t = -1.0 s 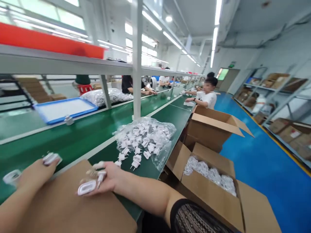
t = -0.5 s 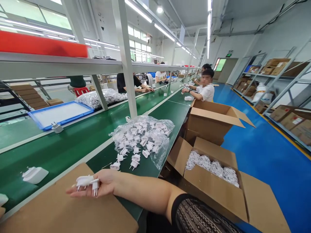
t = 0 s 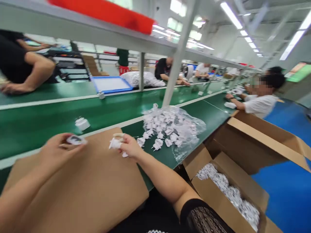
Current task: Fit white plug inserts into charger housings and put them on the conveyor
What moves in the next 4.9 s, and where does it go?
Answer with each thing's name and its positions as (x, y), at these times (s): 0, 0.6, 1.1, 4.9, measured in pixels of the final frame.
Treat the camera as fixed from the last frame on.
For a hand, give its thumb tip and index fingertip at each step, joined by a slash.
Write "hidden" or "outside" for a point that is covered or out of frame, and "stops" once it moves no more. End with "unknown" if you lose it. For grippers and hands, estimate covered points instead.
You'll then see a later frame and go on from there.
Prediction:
handful of white plug inserts: (117, 144) (114, 150) (117, 149) (119, 149)
white charger housing: (75, 140) (78, 170) (70, 170) (78, 128)
left hand: (87, 147)/(78, 143) (112, 170)/(110, 160) (109, 168)/(109, 161) (117, 121)/(115, 117)
right hand: (113, 147)/(112, 139) (110, 152)/(112, 147) (117, 149)/(114, 145) (110, 152)/(113, 149)

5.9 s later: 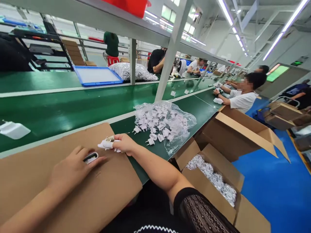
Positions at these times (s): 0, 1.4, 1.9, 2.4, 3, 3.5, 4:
handful of white plug inserts: (107, 144) (107, 148) (108, 148) (109, 149) (108, 147) (104, 155) (104, 154)
right hand: (102, 146)/(104, 144) (107, 149)/(101, 145) (109, 148)/(102, 145) (113, 149)/(104, 146) (109, 147)/(103, 144) (108, 158)/(99, 158) (108, 158)/(101, 160)

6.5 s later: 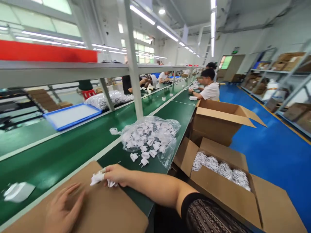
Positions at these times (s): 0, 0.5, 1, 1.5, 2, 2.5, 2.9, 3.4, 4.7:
handful of white plug inserts: (100, 178) (111, 162) (111, 163) (110, 167) (103, 188) (98, 192) (105, 175) (98, 194) (102, 199)
white charger housing: (114, 131) (114, 131) (114, 131) (114, 131) (114, 131) (85, 153) (104, 197) (117, 199) (113, 199)
left hand: (83, 194)/(87, 189) (87, 198)/(89, 192) (87, 198)/(90, 192) (87, 198)/(89, 193) (82, 173)/(79, 165) (88, 155)/(85, 151) (97, 202)/(97, 194) (97, 215)/(92, 211) (96, 215)/(93, 214)
right hand: (91, 180)/(94, 180) (106, 166)/(108, 161) (105, 166)/(109, 160) (105, 165)/(108, 167) (107, 190)/(102, 190) (91, 202)/(94, 194) (95, 180)/(102, 171) (94, 199)/(90, 195) (98, 210)/(93, 212)

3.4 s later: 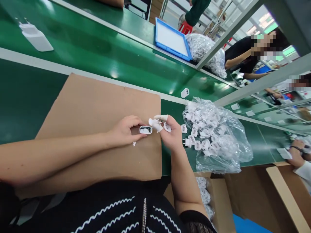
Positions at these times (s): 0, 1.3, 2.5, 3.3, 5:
handful of white plug inserts: (158, 125) (155, 130) (160, 151) (163, 131) (183, 128)
white charger housing: (145, 130) (145, 129) (144, 144) (142, 121) (144, 72)
left hand: (147, 134)/(146, 129) (147, 134)/(143, 129) (146, 164)/(147, 133) (143, 127)/(148, 119) (143, 76)/(140, 74)
right hand: (154, 124)/(153, 118) (149, 132)/(146, 129) (141, 155)/(147, 134) (150, 131)/(157, 114) (185, 133)/(182, 127)

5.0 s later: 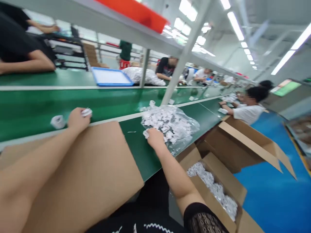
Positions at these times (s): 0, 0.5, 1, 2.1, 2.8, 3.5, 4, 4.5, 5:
handful of white plug inserts: (147, 134) (110, 136) (121, 139) (117, 139) (116, 142) (108, 150) (115, 146) (121, 143) (119, 144)
white charger housing: (86, 113) (80, 113) stops
white charger housing: (58, 122) (70, 126) (82, 130) (92, 149) (95, 152) (87, 154) (81, 148) (68, 114) outside
white charger housing: hidden hidden (142, 106) (142, 106) (142, 106) (142, 106) (142, 106) (142, 106) (106, 112)
right hand: (150, 137)/(147, 134) (112, 145)/(109, 132) (120, 142)/(115, 139) (111, 142)/(114, 136) (113, 142)/(110, 139) (110, 149)/(107, 152) (106, 146)/(107, 138) (118, 148)/(119, 139) (115, 148)/(115, 140)

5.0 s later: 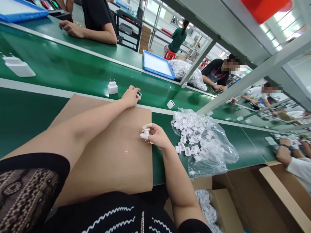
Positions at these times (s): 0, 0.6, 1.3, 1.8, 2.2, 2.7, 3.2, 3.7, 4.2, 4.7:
handful of white plug inserts: (145, 135) (144, 130) (136, 134) (136, 135) (136, 136) (154, 131) (142, 137) (144, 137) (140, 135) (145, 129)
white charger housing: (138, 95) (135, 136) (135, 138) (134, 137) (131, 136) (121, 91) (106, 87) stops
white charger housing: (171, 104) (171, 104) (171, 104) (171, 104) (171, 104) (171, 104) (151, 116) (129, 128) (129, 135) (130, 135)
left hand: (141, 100)/(141, 92) (136, 141)/(134, 134) (136, 140)/(132, 138) (134, 139)/(137, 132) (135, 139)/(133, 136) (126, 95)/(122, 94) (133, 102)/(139, 93) (135, 132)/(132, 128) (134, 139)/(133, 135) (133, 140)/(135, 135)
right hand: (142, 137)/(144, 129) (141, 129)/(144, 126) (140, 135)/(134, 131) (140, 137)/(136, 137) (136, 136)/(136, 133) (155, 128)/(158, 123) (137, 139)/(143, 131) (142, 143)/(140, 129) (137, 135)/(138, 128) (143, 127)/(147, 126)

